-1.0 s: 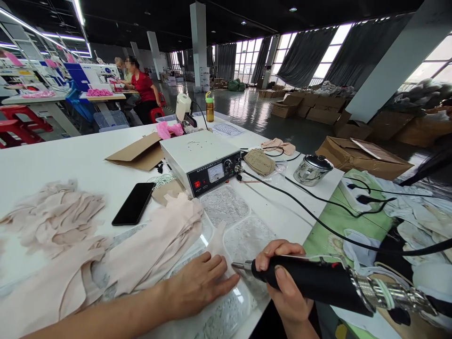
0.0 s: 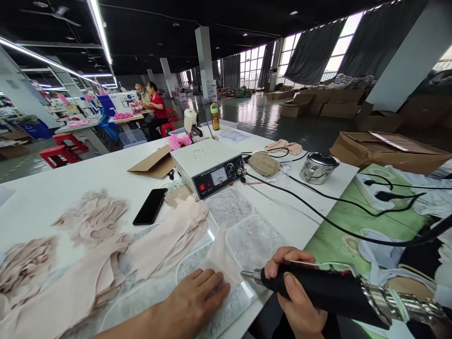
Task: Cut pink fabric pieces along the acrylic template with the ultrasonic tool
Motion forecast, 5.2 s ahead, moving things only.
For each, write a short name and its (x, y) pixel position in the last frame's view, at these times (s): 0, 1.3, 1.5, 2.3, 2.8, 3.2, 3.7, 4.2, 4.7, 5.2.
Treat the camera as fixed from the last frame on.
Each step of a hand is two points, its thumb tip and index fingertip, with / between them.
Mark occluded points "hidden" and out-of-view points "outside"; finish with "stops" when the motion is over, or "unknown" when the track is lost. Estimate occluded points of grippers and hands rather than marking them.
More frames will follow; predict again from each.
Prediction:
black handheld ultrasonic tool: (328, 290) (304, 275) (297, 270) (295, 266) (316, 273) (304, 264) (305, 256) (295, 244) (293, 242) (289, 247)
sheer pink fabric piece: (215, 266) (213, 298) (213, 298) (213, 296) (212, 299) (214, 293) (214, 289) (214, 288) (213, 294) (212, 300)
left hand: (215, 299)/(230, 290) (218, 278)/(231, 266) (218, 279)/(232, 266) (219, 280)/(232, 268) (215, 273)/(230, 266) (219, 274)/(232, 264) (221, 274)/(231, 264) (221, 274)/(232, 256) (221, 277)/(230, 261) (221, 278)/(229, 262)
right hand: (288, 268)/(289, 263) (276, 258)/(280, 253) (268, 253)/(271, 248) (263, 253)/(267, 249) (284, 255)/(283, 248) (278, 250)/(276, 244) (279, 240)/(280, 234) (270, 231)/(272, 226) (269, 232)/(272, 226) (269, 238)/(270, 231)

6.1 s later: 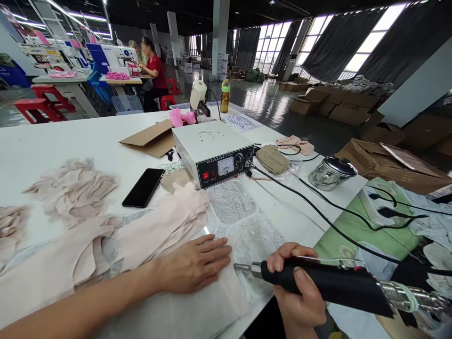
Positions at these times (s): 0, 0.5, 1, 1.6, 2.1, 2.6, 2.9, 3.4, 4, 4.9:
black handheld ultrasonic tool: (328, 283) (331, 289) (327, 285) (326, 285) (335, 294) (329, 292) (326, 289) (319, 282) (314, 277) (315, 280)
left hand: (219, 276)/(231, 262) (220, 277)/(230, 268) (220, 277)/(230, 270) (220, 277)/(227, 272) stops
right hand: (300, 266)/(296, 257) (303, 269)/(299, 259) (299, 268)/(294, 258) (300, 268)/(295, 260) (309, 276)/(303, 265) (302, 275)/(297, 266) (299, 270)/(297, 262) (295, 264)/(294, 259) (291, 262)/(290, 257) (288, 262)/(287, 259)

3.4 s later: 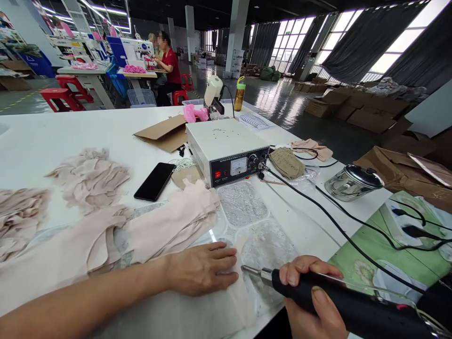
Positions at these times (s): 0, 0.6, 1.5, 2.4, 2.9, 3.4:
black handheld ultrasonic tool: (349, 306) (343, 299) (345, 304) (340, 293) (368, 311) (319, 304)
sheer pink fabric piece: (213, 305) (214, 305) (215, 302) (216, 300) (209, 296) (186, 314)
left hand: (229, 283)/(236, 278) (229, 283)/(235, 277) (229, 281)/(235, 277) (228, 282)/(235, 279) (205, 287)/(216, 274) (158, 314)/(164, 307)
right hand: (317, 280)/(316, 274) (313, 278)/(312, 271) (310, 277)/(308, 274) (300, 263)/(302, 261) (336, 269)/(338, 263) (264, 290)/(262, 274)

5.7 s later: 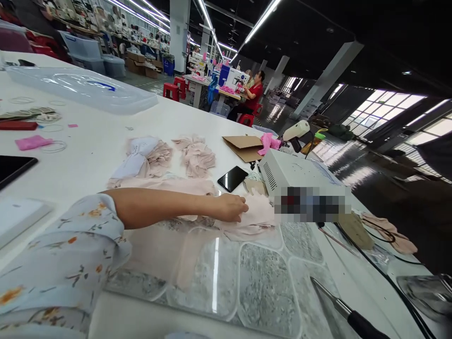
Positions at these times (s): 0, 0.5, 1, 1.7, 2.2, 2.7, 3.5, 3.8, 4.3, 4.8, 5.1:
black handheld ultrasonic tool: (364, 326) (364, 326) (364, 326) (364, 326) (364, 326) outside outside outside outside stops
sheer pink fabric piece: (249, 213) (249, 213) (250, 212) (252, 259) (252, 277) stops
left hand: (237, 221)/(240, 215) (244, 217)/(243, 212) (246, 209)/(244, 212) (237, 272)/(238, 281) (281, 278)/(290, 286) (282, 285)/(295, 284) (284, 284)/(295, 282) (284, 284)/(294, 280) (284, 285)/(294, 283) stops

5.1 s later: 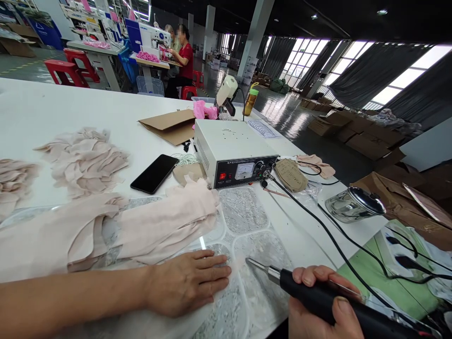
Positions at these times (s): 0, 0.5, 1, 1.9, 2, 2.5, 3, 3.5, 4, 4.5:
black handheld ultrasonic tool: (345, 309) (343, 307) (341, 306) (336, 310) (334, 310) (342, 319) (344, 327) (352, 322) (355, 308) (353, 305)
sheer pink fabric piece: (173, 317) (174, 316) (173, 318) (170, 321) (170, 320) (170, 321) (170, 324) (171, 317) (187, 294) (185, 290)
left hand: (215, 300)/(233, 286) (215, 300)/(234, 286) (216, 300)/(231, 285) (215, 300)/(231, 284) (215, 300)/(231, 285) (215, 301)/(231, 285) (216, 300)/(231, 285) (215, 279)/(230, 270) (215, 279)/(230, 276) (212, 279)/(224, 276)
right hand: (337, 297)/(332, 284) (333, 294)/(331, 282) (330, 289)/(326, 282) (319, 290)/(315, 283) (316, 290)/(312, 282) (322, 296)/(318, 291) (324, 306)/(321, 301) (319, 291)/(321, 283) (322, 276)/(321, 269) (320, 275)/(320, 268)

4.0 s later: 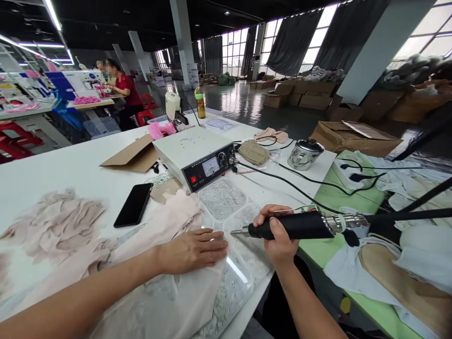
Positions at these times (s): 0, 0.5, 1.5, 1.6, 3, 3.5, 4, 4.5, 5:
black handheld ultrasonic tool: (297, 226) (295, 224) (292, 224) (292, 224) (277, 255) (275, 256) (277, 252) (280, 250) (290, 248)
sheer pink fabric piece: (194, 287) (191, 285) (191, 284) (191, 285) (182, 304) (184, 303) (187, 299) stops
left hand: (214, 264)/(226, 256) (211, 266)/(222, 259) (213, 263)/(213, 259) (213, 264)/(213, 259) (211, 269)/(209, 271) stops
right hand: (272, 217)/(272, 213) (271, 217)/(271, 213) (270, 217)/(270, 211) (270, 217)/(270, 211) (267, 252)/(262, 241) (264, 248)/(260, 244) (262, 244)/(259, 241) (263, 241)/(262, 237) (274, 240)/(272, 233)

